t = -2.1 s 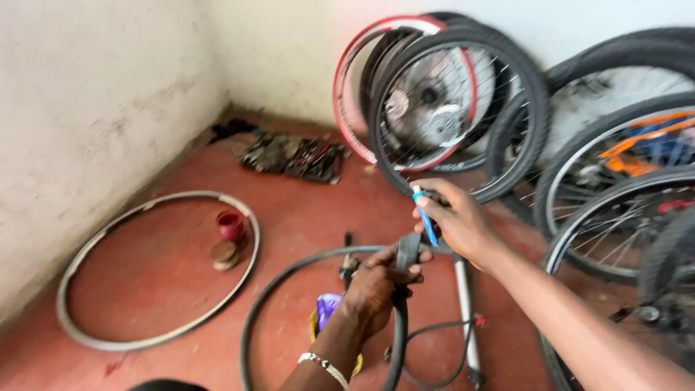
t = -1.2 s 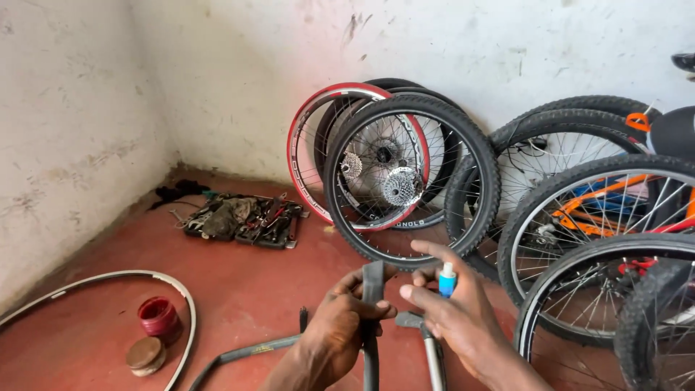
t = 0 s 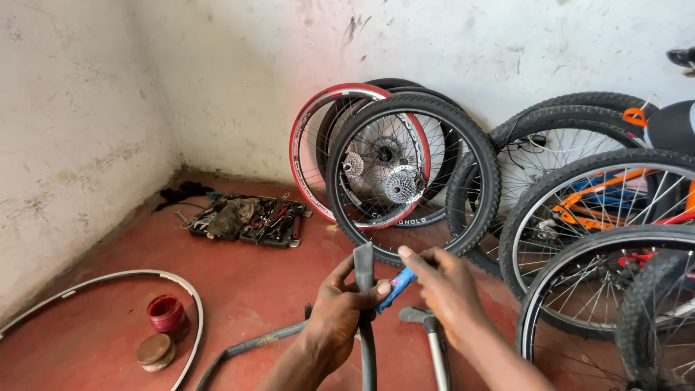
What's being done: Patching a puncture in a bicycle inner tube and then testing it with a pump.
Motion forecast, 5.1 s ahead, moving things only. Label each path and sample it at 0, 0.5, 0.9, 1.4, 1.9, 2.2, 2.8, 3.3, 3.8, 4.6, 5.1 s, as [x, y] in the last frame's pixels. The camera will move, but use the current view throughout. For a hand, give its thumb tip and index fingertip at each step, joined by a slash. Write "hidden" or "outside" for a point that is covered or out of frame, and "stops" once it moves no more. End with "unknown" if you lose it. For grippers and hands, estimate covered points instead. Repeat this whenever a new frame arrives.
black rubber inner tube: [366, 326] [371, 330] [369, 332] [372, 328] [378, 329] [383, 331] [387, 335] [388, 337] stops
blue glue tube: [396, 288] [399, 284] [391, 280] [396, 273] [433, 251] [416, 256] [414, 259] [419, 257] [421, 258] [419, 263] [418, 263]
left hand: [385, 288]/[375, 255] [383, 284]/[370, 258] [376, 283]/[368, 264] [380, 279]/[380, 259] [384, 300]/[388, 266] [390, 302]/[392, 268] [398, 309]/[396, 277] [398, 321]/[405, 277] stops
right hand: [405, 255]/[409, 272] [419, 254]/[417, 258] [439, 252]/[428, 241] [390, 268]/[379, 266] [431, 248]/[434, 256] [407, 253]/[414, 268] [400, 258]/[413, 268] [407, 258]/[417, 265] [409, 259]/[419, 269] [409, 260]/[416, 272] [408, 263]/[413, 270]

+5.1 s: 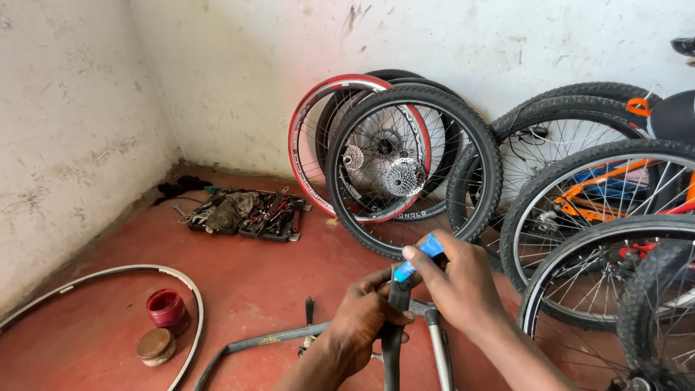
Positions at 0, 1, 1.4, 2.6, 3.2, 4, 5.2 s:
black rubber inner tube: [391, 335] [389, 330] [385, 328] [388, 331] [383, 328] [376, 321] [369, 337]
blue glue tube: [420, 255] [420, 259] [427, 253] [422, 249] [427, 248] [419, 261] [382, 296]
left hand: [400, 313]/[406, 270] [398, 309]/[404, 267] [391, 305]/[400, 264] [397, 316]/[412, 272] [393, 310]/[402, 268] [394, 279]/[385, 252] [395, 277]/[386, 261]
right hand: [410, 255]/[414, 262] [410, 257]/[418, 270] [419, 251]/[426, 260] [412, 249]/[419, 254] [417, 246]/[423, 254] [428, 257]/[422, 257] [422, 258]/[415, 252]

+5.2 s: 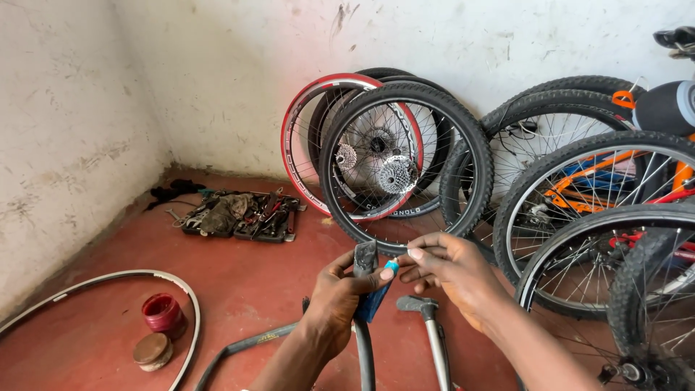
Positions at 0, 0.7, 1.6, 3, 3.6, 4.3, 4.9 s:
black rubber inner tube: [363, 335] [363, 341] [373, 327] [363, 324] [372, 327] [370, 323] [372, 319]
blue glue tube: [376, 293] [374, 305] [433, 281] [425, 300] [427, 291] stops
small white glue cap: [404, 257] hidden [432, 242] [410, 295] [413, 286] stops
left hand: [387, 275]/[379, 259] [388, 292]/[380, 263] [374, 289]/[378, 264] [371, 298]/[391, 257] [378, 306]/[393, 263] [372, 297]/[385, 261] [372, 287]/[382, 250]
right hand: [414, 255]/[408, 248] [399, 270]/[412, 286] [439, 237]/[421, 243] [416, 307]/[374, 277] [419, 299]/[381, 268] [409, 303]/[378, 268] [407, 307]/[384, 255]

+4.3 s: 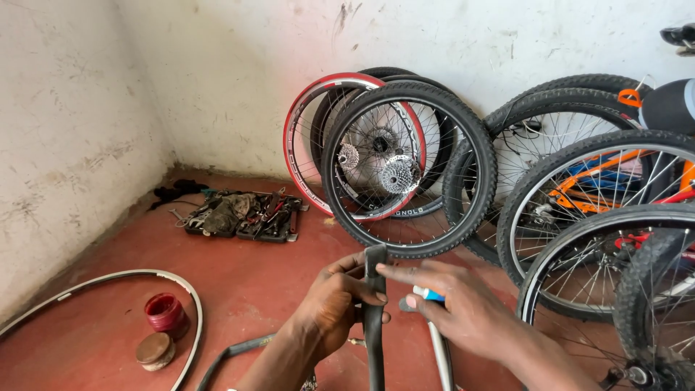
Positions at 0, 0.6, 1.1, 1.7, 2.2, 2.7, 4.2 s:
left hand: [375, 298]/[388, 261] [375, 287]/[385, 250] [380, 290]/[390, 267] [383, 292]/[389, 276] [379, 293]/[390, 270] [380, 298]/[392, 256] [376, 288]/[385, 240]
right hand: [412, 304]/[381, 269] [410, 307]/[387, 255] [414, 302]/[385, 268] [418, 298]/[381, 254] [423, 295]/[382, 267] [424, 299]/[383, 253] [408, 296]/[388, 261]

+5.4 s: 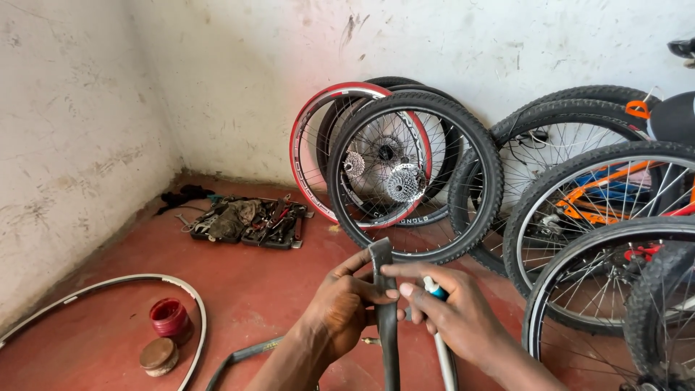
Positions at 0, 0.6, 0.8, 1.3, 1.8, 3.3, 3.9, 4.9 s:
blue glue tube: [438, 292] [433, 303] [434, 292] [435, 297] [438, 308] [448, 297] [452, 290] [430, 300]
small white glue cap: [429, 282] [420, 296] [422, 286] [422, 289] [425, 301] [442, 270] [447, 269] [417, 294]
left hand: [385, 292]/[392, 247] [389, 296]/[393, 255] [392, 303]/[401, 266] [386, 312]/[404, 285] [387, 296]/[397, 274] [389, 295]/[398, 257] [389, 298]/[398, 255] [385, 298]/[396, 268]
right hand: [406, 291]/[385, 274] [421, 305]/[382, 274] [429, 295]/[389, 258] [424, 301]/[391, 267] [430, 309]/[386, 274] [416, 280]/[399, 267] [424, 279]/[406, 256] [424, 306]/[388, 269]

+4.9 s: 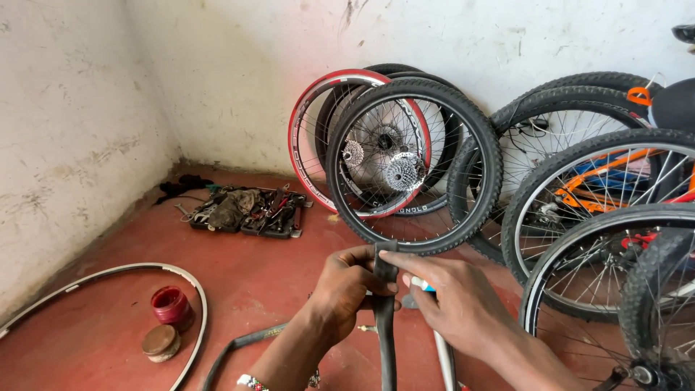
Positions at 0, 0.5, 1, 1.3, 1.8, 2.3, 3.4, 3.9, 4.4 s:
black rubber inner tube: [383, 315] [386, 317] [402, 325] [401, 323] [396, 335] [391, 326] [412, 296] [409, 294] [394, 305]
blue glue tube: [429, 288] [459, 267] [446, 292] [447, 281] [445, 312] [446, 285] [458, 287] [448, 297] [436, 294]
small white glue cap: [416, 281] [453, 254] [455, 252] [456, 251] [458, 249] [467, 238] [477, 238] [468, 243] [461, 240]
left hand: [384, 286]/[395, 257] [386, 288]/[396, 266] [404, 305]/[415, 276] [416, 304]/[423, 269] [415, 315]/[432, 297] [415, 300]/[422, 274] [409, 310]/[431, 286] [402, 306]/[421, 287] [397, 307]/[420, 289]
right hand: [423, 293]/[387, 257] [432, 251]/[430, 271] [434, 248]/[429, 257] [437, 235]/[419, 248] [423, 256]/[417, 261] [434, 232]/[430, 242] [439, 235]/[442, 248] [432, 247]/[442, 250] [426, 241]/[429, 248]

